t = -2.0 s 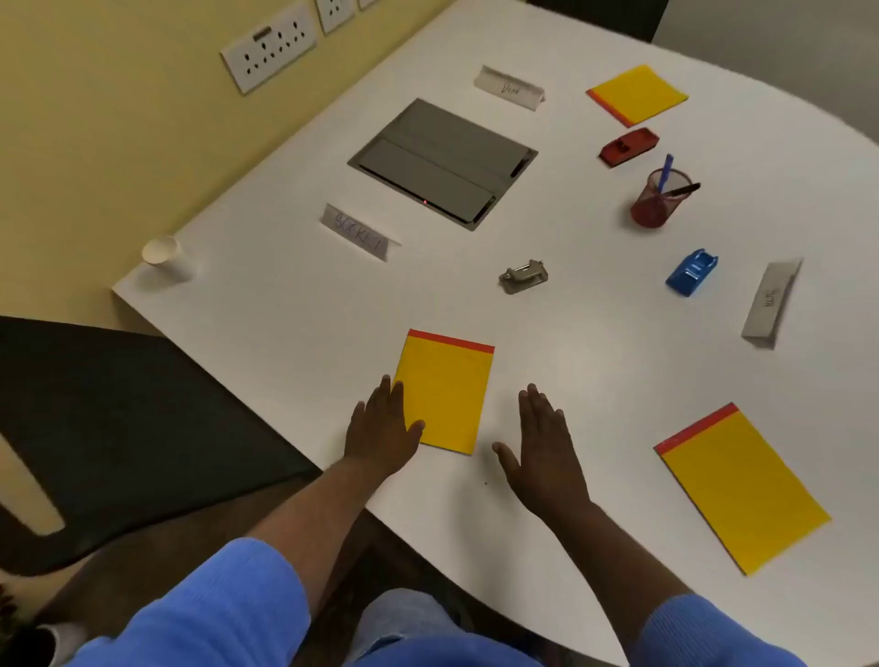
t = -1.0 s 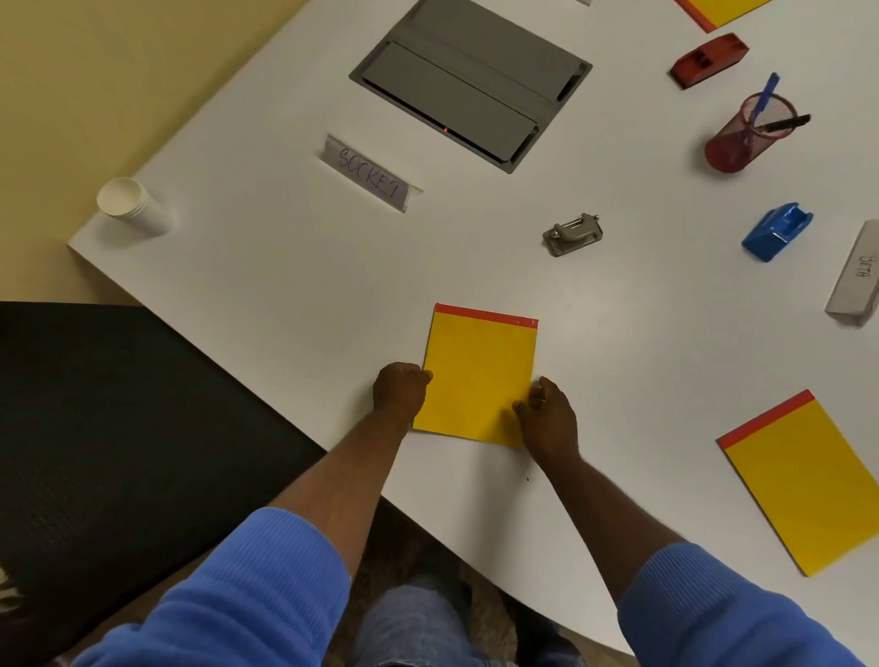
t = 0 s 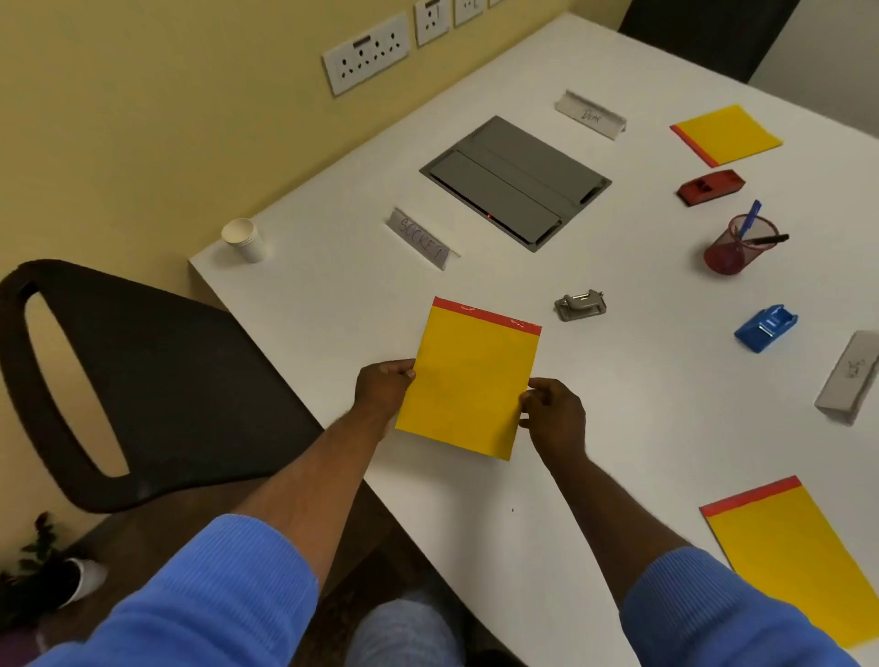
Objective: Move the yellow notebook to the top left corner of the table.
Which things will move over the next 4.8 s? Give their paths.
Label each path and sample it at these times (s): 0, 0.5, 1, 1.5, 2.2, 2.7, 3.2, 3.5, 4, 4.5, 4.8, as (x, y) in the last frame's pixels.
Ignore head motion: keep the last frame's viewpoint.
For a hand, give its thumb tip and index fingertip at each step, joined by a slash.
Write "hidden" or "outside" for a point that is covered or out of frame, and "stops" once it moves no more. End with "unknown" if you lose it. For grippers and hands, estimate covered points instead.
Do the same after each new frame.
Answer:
yellow notebook with red binding: (470, 377) (433, 325) (408, 246) (366, 191) (344, 188) stops
left hand: (411, 377)/(412, 368) (370, 322)/(373, 313) (335, 259)/(323, 241) (345, 238)/(318, 230) (343, 235)/(315, 222) (345, 232)/(316, 223) (356, 245)/(323, 238) (390, 263)/(358, 243) (494, 339)/(462, 294) (658, 420)/(627, 352) (738, 472)/(712, 405)
right hand: (530, 397)/(530, 385) (485, 331)/(480, 327) (444, 247)/(441, 246) (390, 197)/(387, 197) (360, 194)/(360, 192) (354, 206)/(367, 189) (360, 239)/(381, 211) (395, 259)/(420, 229) (511, 343)/(540, 302) (678, 435)/(727, 400) (754, 500)/(827, 478)

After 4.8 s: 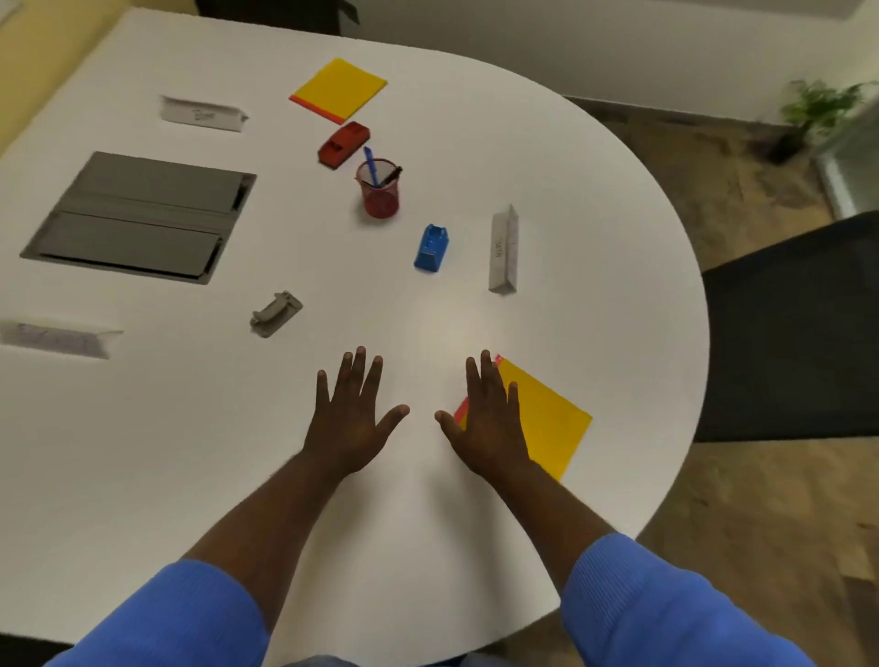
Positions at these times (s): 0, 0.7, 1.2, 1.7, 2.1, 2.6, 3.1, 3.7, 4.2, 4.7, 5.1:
yellow notebook with red binding: (536, 419) (517, 420) (520, 422) (492, 418) (442, 410) (311, 392) (161, 391) (51, 363) outside outside outside
left hand: (401, 405)/(373, 355) (484, 434)/(461, 394) (461, 412)/(467, 409) (443, 386)/(452, 383) (380, 384)/(377, 371) (243, 414)/(245, 406) (58, 417)/(62, 412) outside outside outside outside
right hand: (439, 410)/(474, 358) (520, 464)/(559, 431) (536, 455)/(565, 427) (536, 398)/(530, 388) (491, 389)/(483, 378) (362, 376)/(358, 367) (195, 379)/(192, 373) (82, 349)/(77, 345) outside outside outside

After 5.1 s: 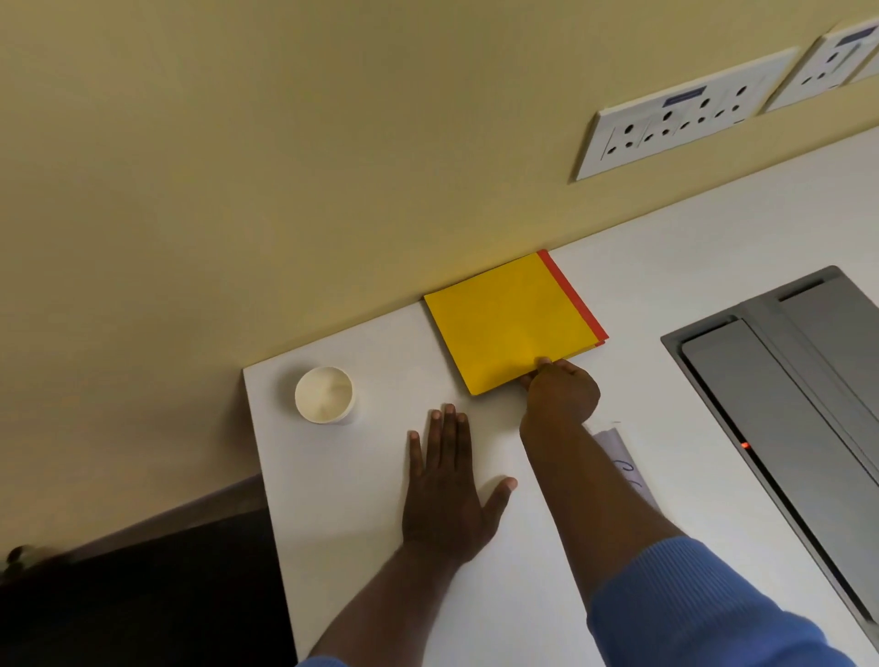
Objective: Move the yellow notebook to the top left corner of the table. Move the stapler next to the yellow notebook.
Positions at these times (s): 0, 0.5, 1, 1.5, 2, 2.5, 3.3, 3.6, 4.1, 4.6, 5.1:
left hand: (507, 475)/(458, 415) (507, 476)/(457, 416) (512, 485)/(455, 418) (542, 620)/(480, 495) outside outside outside outside outside outside outside
right hand: (542, 363)/(541, 362) (548, 363)/(541, 371) (516, 418)/(547, 393) (583, 637)/(639, 574) outside outside outside outside outside outside outside

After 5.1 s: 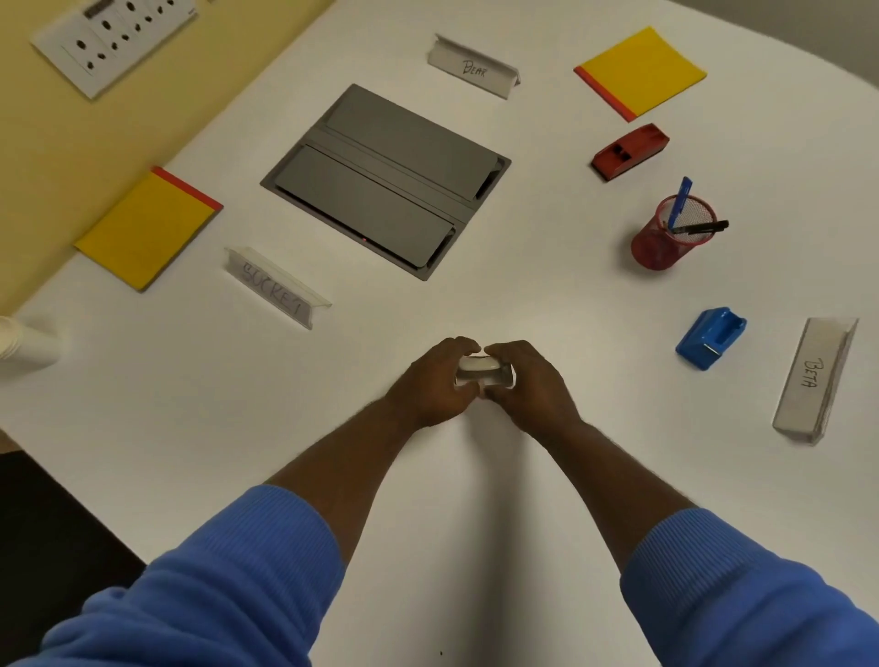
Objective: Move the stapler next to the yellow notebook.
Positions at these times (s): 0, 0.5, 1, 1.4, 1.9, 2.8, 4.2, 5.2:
small gray metal stapler: (483, 371) (433, 382) (343, 357) (288, 299) (263, 236) (220, 178) (184, 165) (184, 165)
left hand: (472, 385)/(475, 352) (423, 417)/(418, 356) (332, 388)/(323, 331) (251, 323)/(227, 267) (206, 302)/(175, 270) (213, 291)/(187, 267) (216, 294)/(188, 271) (239, 383)/(206, 308)
right hand: (482, 394)/(487, 355) (436, 414)/(434, 357) (343, 382)/(331, 338) (290, 324)/(284, 282) (257, 252)/(257, 217) (216, 189)/(224, 166) (221, 195)/(225, 170) (294, 350)/(336, 293)

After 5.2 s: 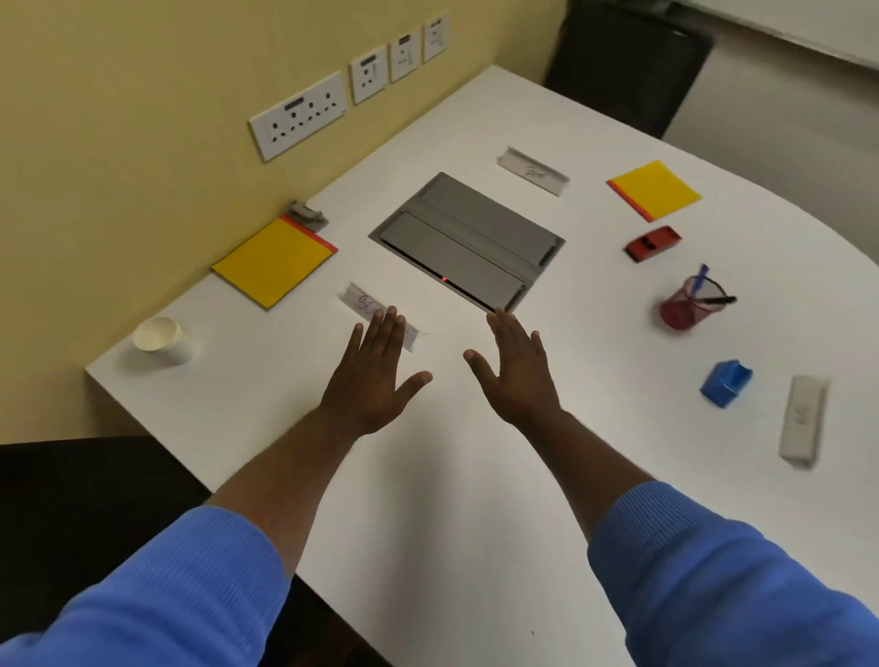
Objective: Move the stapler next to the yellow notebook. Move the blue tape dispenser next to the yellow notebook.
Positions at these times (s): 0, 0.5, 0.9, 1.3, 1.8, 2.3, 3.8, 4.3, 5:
blue tape dispenser: (727, 382) (727, 382) (727, 382) (727, 382) (727, 382) (727, 382) (681, 438) (636, 445) (463, 369)
left hand: (426, 373)/(396, 318) (572, 496)/(541, 412) (699, 558)/(666, 463) (778, 547)/(751, 453) (748, 474)/(736, 410) (707, 412)/(719, 372) (674, 448)/(679, 422) (635, 472)/(632, 434) (456, 385)/(443, 346)
right hand: (473, 351)/(494, 316) (626, 496)/(646, 441) (772, 560)/(789, 497) (823, 542)/(853, 493) (773, 482)/(800, 454) (735, 409)/(769, 400) (695, 458)/(699, 430) (647, 476)/(655, 432) (472, 396)/(472, 357)

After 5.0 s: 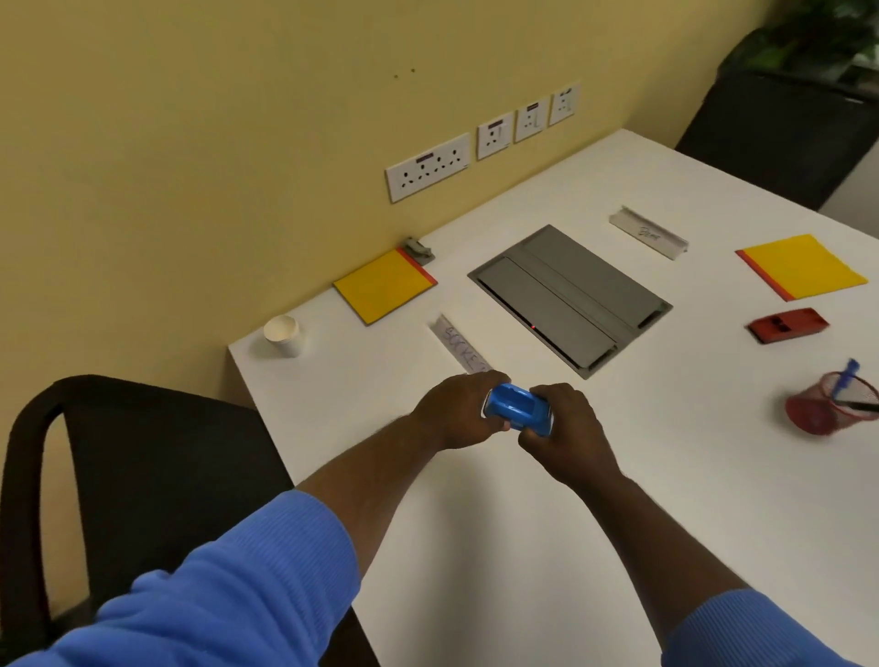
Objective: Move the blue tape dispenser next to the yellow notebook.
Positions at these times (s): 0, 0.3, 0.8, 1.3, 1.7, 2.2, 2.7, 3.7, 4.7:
blue tape dispenser: (519, 408) (493, 351) (471, 294) (452, 278) (442, 269) stops
left hand: (509, 421)/(504, 381) (436, 353)/(416, 319) (432, 347)/(403, 323) (432, 344)/(405, 320) (432, 343)/(406, 320) (433, 342)/(405, 321) (435, 356)/(410, 325) (604, 565)/(589, 448) outside
right hand: (522, 436)/(530, 398) (492, 366)/(500, 337) (464, 304)/(478, 284) (445, 283)/(459, 269) (436, 273)/(450, 262) (442, 287)/(464, 267) (486, 329)/(516, 310) (685, 589)/(777, 546) outside

